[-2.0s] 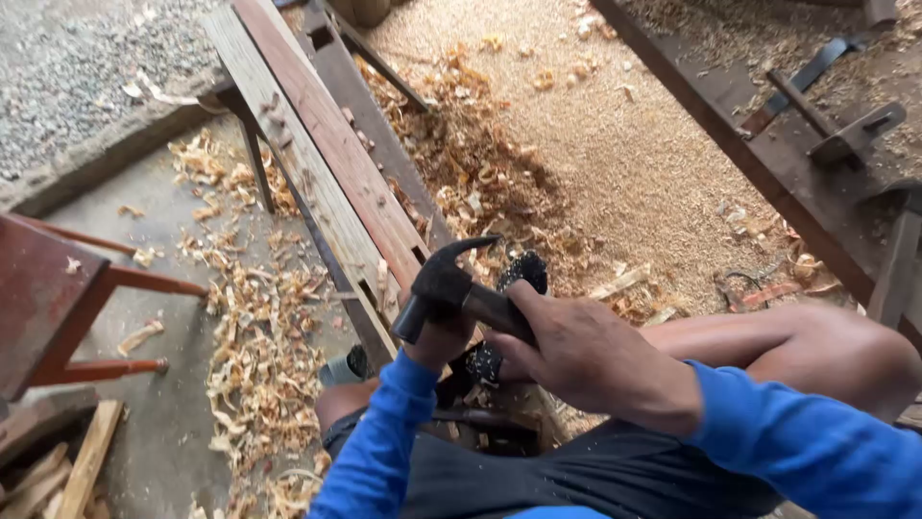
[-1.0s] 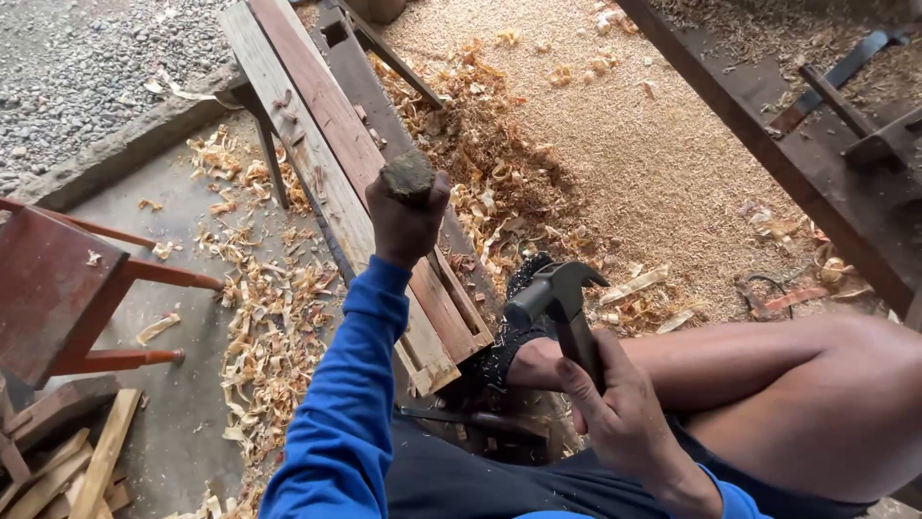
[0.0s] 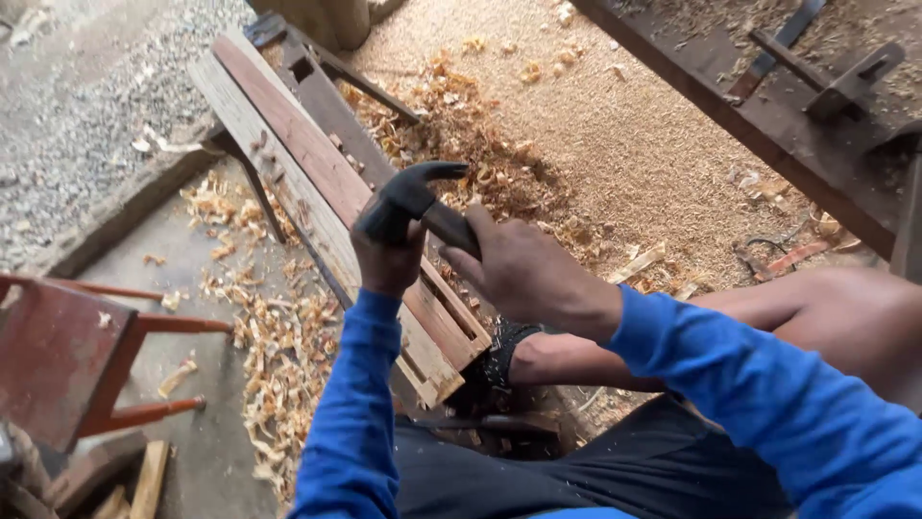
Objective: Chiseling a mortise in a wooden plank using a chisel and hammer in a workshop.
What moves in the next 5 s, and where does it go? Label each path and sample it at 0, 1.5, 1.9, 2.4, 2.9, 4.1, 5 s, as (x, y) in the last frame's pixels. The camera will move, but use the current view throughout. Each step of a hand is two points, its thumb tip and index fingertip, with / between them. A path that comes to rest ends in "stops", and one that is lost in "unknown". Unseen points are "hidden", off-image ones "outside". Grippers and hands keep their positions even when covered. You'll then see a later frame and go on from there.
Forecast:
claw hammer: (432, 215) (469, 226) (440, 130) (401, 223) (486, 271) (458, 243) (448, 244)
wooden-handled chisel: hidden (378, 185) (382, 184) (364, 184) (345, 185) (326, 187) (337, 196)
left hand: (422, 217)/(413, 205) (421, 187)/(408, 178) (410, 169)/(400, 171) (400, 215)/(362, 198) (383, 162)/(374, 175) (359, 171)/(355, 178) (425, 231)/(415, 221)
right hand: (445, 251)/(471, 228) (468, 273)/(501, 265) (427, 202)/(451, 181) (414, 242)/(440, 215) (488, 316)/(509, 309) (460, 292)/(486, 276) (457, 276)/(484, 252)

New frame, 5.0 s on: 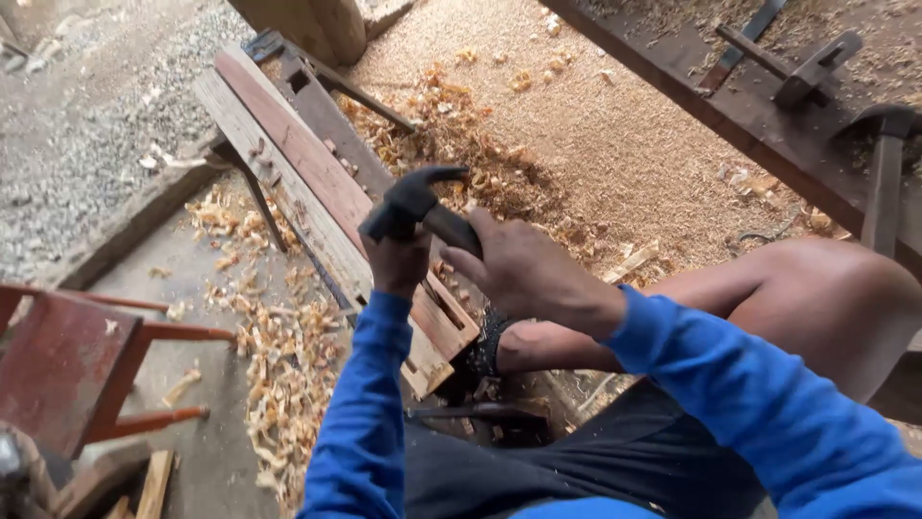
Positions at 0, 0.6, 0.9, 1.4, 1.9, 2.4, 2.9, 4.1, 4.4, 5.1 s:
claw hammer: (438, 219) (465, 244) (487, 247) (446, 230) (461, 242) (494, 248) (455, 241) (496, 210) (437, 226) (448, 258)
wooden-handled chisel: (342, 189) (349, 195) (394, 211) (394, 249) (338, 203) (396, 223) (406, 250) (397, 212) (388, 212) (392, 275)
left hand: (424, 220)/(415, 210) (386, 179)/(374, 185) (428, 209)/(414, 208) (419, 234)/(413, 216) (378, 198)/(375, 206) (429, 214)/(419, 218) (435, 229)/(428, 225) (426, 190)/(418, 191) (424, 210)/(421, 204) (459, 257)/(444, 244)
right hand: (447, 248)/(473, 227) (467, 290)/(495, 275) (485, 287)/(509, 278) (456, 261)/(480, 231) (469, 295)/(493, 276) (496, 290)/(515, 279) (470, 278)/(496, 255) (490, 265)/(514, 262) (452, 251)/(475, 232) (473, 278)/(493, 257)

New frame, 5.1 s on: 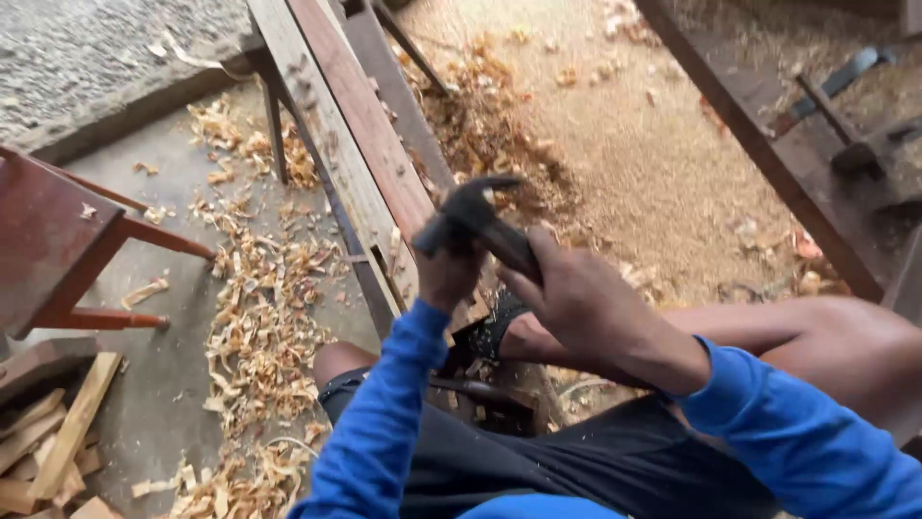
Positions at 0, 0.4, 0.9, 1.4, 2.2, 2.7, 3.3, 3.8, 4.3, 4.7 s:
claw hammer: (494, 235) (587, 273) (579, 283) (601, 275) (598, 283) (598, 271) stops
wooden-handled chisel: (414, 237) (407, 275) (515, 196) (399, 284) (428, 249) (465, 172) (384, 268) (449, 160) (458, 136) (427, 195)
left hand: (485, 237)/(475, 220) (437, 261)/(426, 260) (549, 194)/(534, 171) (433, 272)/(416, 268) (470, 239)/(441, 228) (499, 176)/(483, 160) (394, 263)/(376, 258) (481, 159)/(466, 147) (493, 138)/(474, 114) (468, 184)/(425, 171)
right hand: (515, 262)/(539, 246) (572, 301)/(573, 310) (571, 301)/(567, 313) (595, 286)/(586, 307) (590, 298)/(580, 313) (589, 286)/(579, 304) stops

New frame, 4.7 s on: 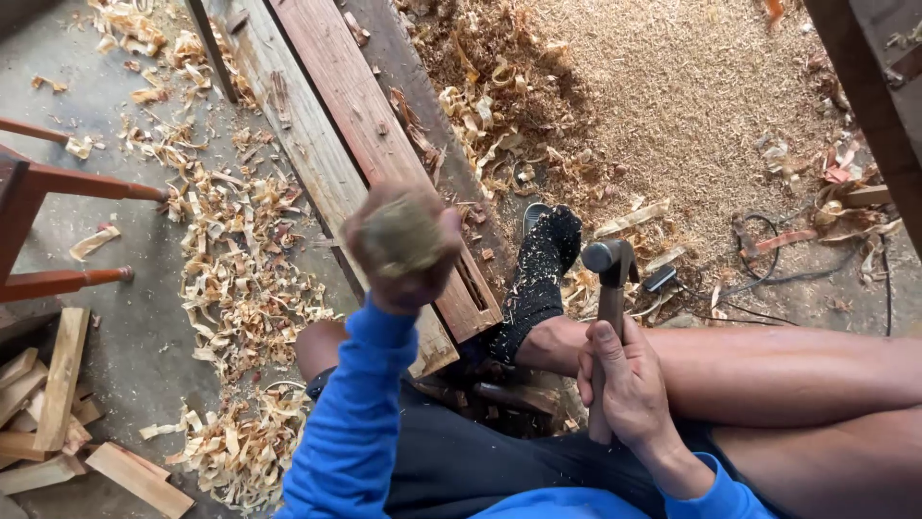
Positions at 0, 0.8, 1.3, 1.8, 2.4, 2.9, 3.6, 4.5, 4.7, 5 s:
claw hammer: (611, 306) (613, 318) (605, 326) (620, 322) (618, 324) (610, 334) outside (720, 350) (512, 276) (672, 282)
wooden-handled chisel: (403, 242) (432, 175) (373, 253) (357, 291) (410, 267) (417, 275) (413, 288) (429, 259) (428, 240) (446, 248)
left hand: (461, 220)/(399, 208) (480, 177)/(457, 156) (416, 229)/(399, 231) (431, 298)/(359, 248) (463, 254)/(441, 254) (473, 280)/(453, 254) (458, 301)/(435, 256) (471, 279)/(444, 231) (482, 271)/(446, 214) (489, 273)/(454, 214)
right hand: (602, 325)/(588, 338) (607, 339)/(590, 345) (597, 347)/(584, 354) (615, 345)/(597, 351) (613, 349)/(596, 355) (606, 361)/(590, 361) outside/(658, 475) (557, 378)/(589, 366) (522, 330)/(570, 320) (522, 362)/(565, 340)

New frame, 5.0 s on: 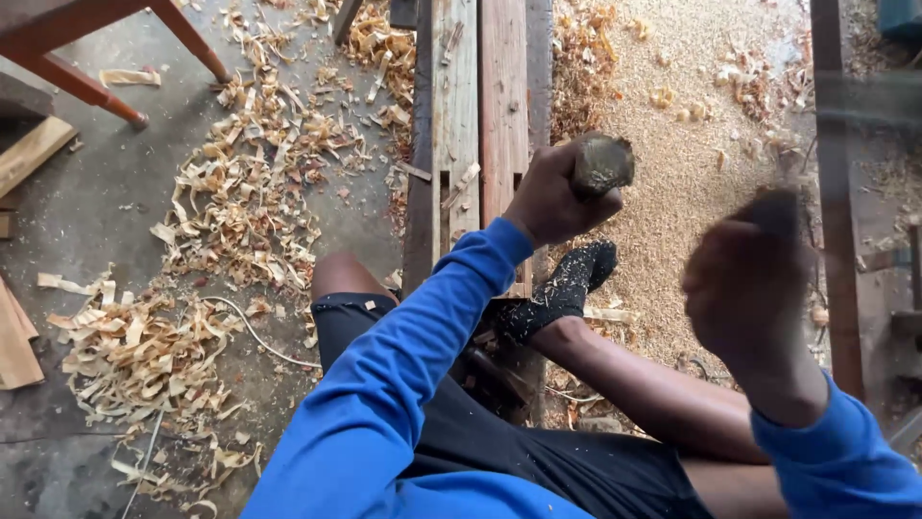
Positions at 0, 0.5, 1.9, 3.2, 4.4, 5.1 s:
claw hammer: (792, 195) (674, 295) (858, 282) (785, 277) (705, 307) (740, 272)
wooden-handled chisel: (598, 170) (498, 179) (587, 190) (557, 226) (522, 244) (554, 231)
left hand: (624, 197)/(616, 150) (538, 181)/(532, 176) (617, 216)/(606, 187) (601, 249)/(583, 221) (564, 262)/(547, 218) (589, 260)/(581, 219)
right hand: (644, 246)/(675, 247) (661, 322)/(648, 331) (810, 321)/(775, 296) (733, 336)/(747, 314) (682, 342)/(680, 339) (686, 321)/(717, 306)

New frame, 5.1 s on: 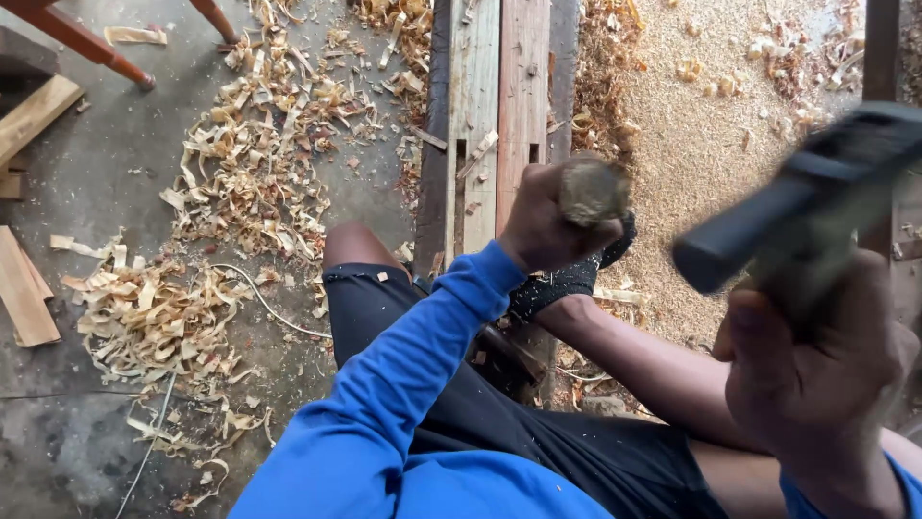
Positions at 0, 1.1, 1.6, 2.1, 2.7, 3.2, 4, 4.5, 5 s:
claw hammer: (807, 245) (852, 275) (708, 304) (747, 292) (720, 238) (663, 280) (760, 294) (830, 261) (677, 267)
wooden-handled chisel: (589, 196) (635, 182) (532, 225) (581, 211) (606, 191) (591, 194) (567, 200) (595, 196) (622, 216)
left hand: (626, 229)/(619, 185) (661, 211)/(652, 163) (575, 232)/(568, 215) (628, 236)/(613, 190) (644, 223)/(627, 194) (628, 290)/(632, 261) (609, 214)/(600, 183) (641, 229)/(618, 210) (654, 260)/(658, 210)
right hand: (739, 296)/(773, 282) (681, 280)/(714, 276) (684, 333)/(682, 343) (725, 325)/(708, 327) (684, 272)/(715, 268) (650, 316)/(678, 314) (739, 323)/(717, 323) (777, 308)/(780, 264) (662, 306)/(691, 299)

